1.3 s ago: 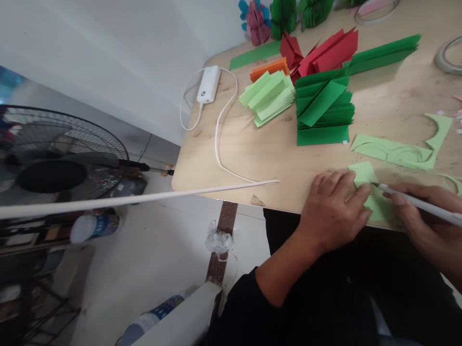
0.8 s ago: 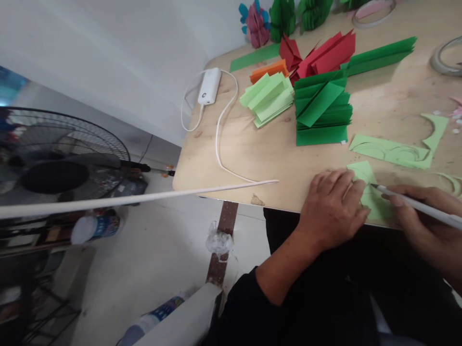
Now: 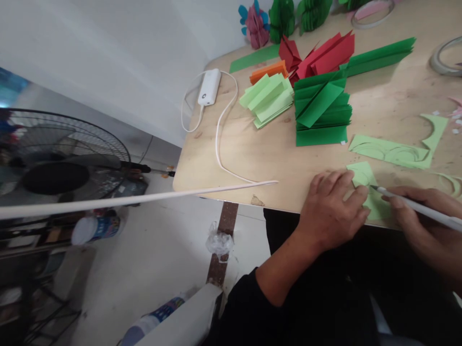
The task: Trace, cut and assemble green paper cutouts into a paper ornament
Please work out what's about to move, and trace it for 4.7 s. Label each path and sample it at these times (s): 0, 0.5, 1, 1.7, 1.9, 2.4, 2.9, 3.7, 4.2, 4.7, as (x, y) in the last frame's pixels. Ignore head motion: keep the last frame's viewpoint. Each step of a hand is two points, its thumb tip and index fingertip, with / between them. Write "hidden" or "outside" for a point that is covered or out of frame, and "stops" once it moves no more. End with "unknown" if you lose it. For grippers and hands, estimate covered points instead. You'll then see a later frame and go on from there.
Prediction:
white pen: (421, 209) (421, 210) (420, 211) (430, 203) (426, 205) (428, 208) (427, 207) (427, 210) (429, 212) (433, 217)
right hand: (393, 202)/(390, 192) (395, 204)/(392, 195) (393, 206)/(389, 197) (407, 199)/(402, 196) (400, 200)/(395, 196) (397, 203)/(391, 196) (397, 203)/(392, 196) (401, 204)/(396, 198) (405, 207)/(401, 199) (408, 211)/(405, 203)

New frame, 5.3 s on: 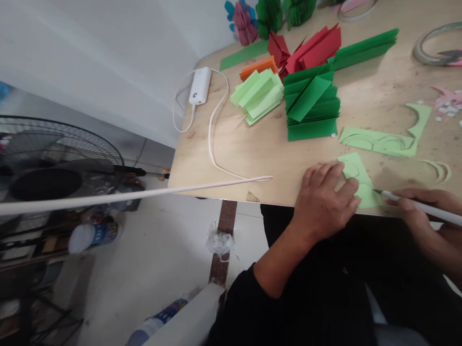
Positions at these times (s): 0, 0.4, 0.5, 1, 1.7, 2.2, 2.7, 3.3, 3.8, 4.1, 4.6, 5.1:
white pen: (422, 208) (424, 210) (424, 211) (425, 214) (425, 222) (424, 229) (423, 232) (422, 233) (423, 235) (421, 238) (417, 244) (415, 241)
right hand: (396, 202)/(395, 195) (399, 204)/(398, 197) (400, 206)/(400, 198) (399, 209)/(399, 200) (398, 213)/(398, 204) (397, 217)/(397, 213) (395, 221)/(393, 217) (393, 222)/(394, 217) (394, 224)/(392, 218) (391, 225)/(390, 221) (384, 228)/(383, 222) (382, 224)/(381, 219)

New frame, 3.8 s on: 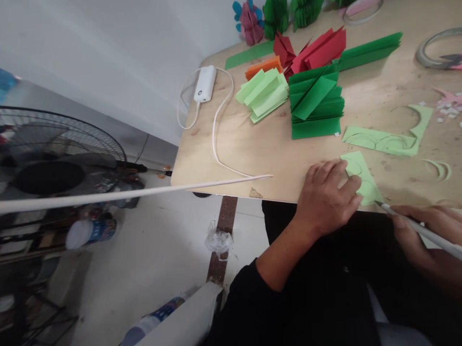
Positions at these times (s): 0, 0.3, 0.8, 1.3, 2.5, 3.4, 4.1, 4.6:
white pen: (423, 231) (420, 235) (414, 242) (407, 237) (413, 225) (406, 229) (408, 230) (402, 232)
right hand: (395, 221)/(394, 214) (391, 221)/(391, 217) (385, 225)/(384, 218) (383, 221)/(382, 215) (397, 218)/(392, 210) (390, 220)/(388, 215) (393, 219)/(390, 214) (386, 220)/(384, 213)

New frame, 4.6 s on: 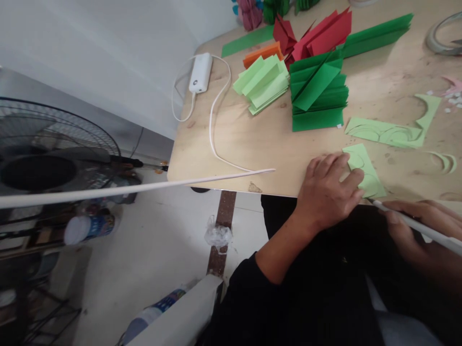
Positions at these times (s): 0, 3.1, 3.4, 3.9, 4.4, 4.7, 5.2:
white pen: (418, 227) outside stops
left hand: (362, 190)/(357, 174) (364, 192)/(357, 177) (365, 193)/(359, 175) (366, 186)/(363, 167) (362, 166)/(346, 149) (361, 165)/(350, 151) (358, 159)/(360, 165)
right hand: (388, 213)/(386, 207) (426, 180)/(413, 163) (383, 194)/(372, 180) (381, 193)/(368, 179) (381, 191)/(367, 179) (380, 192)/(367, 178) (383, 191)/(370, 177)

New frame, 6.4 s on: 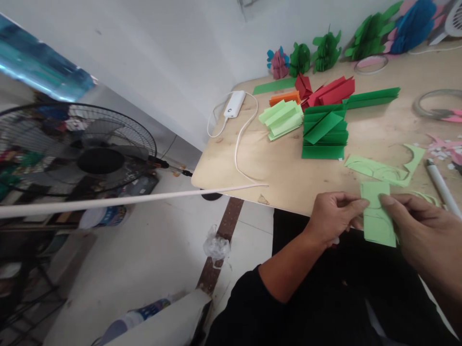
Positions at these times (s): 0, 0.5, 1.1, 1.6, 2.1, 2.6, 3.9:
left hand: (378, 200)/(367, 207) (377, 200)/(370, 209) (370, 203)/(365, 209) (371, 206)/(364, 213) (374, 204)/(362, 215) (372, 203)/(362, 214) (368, 203)/(362, 211)
right hand: (379, 199)/(379, 202) (380, 199)/(379, 205) (378, 201)/(377, 206) (376, 197)/(379, 205) (373, 203)/(374, 208) (373, 203)/(371, 205) (372, 206)/(372, 212)

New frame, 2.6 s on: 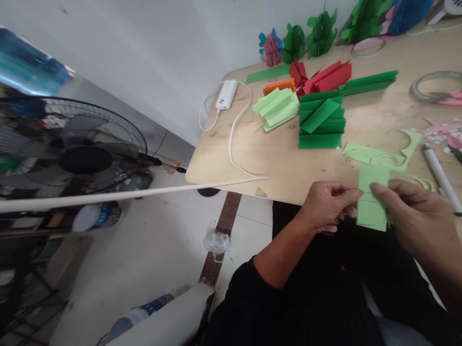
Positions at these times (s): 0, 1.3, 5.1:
folded light green paper rectangle: (373, 198) (369, 196) (342, 149)
left hand: (372, 189)/(361, 201) (368, 189)/(360, 199) (329, 151)/(330, 161)

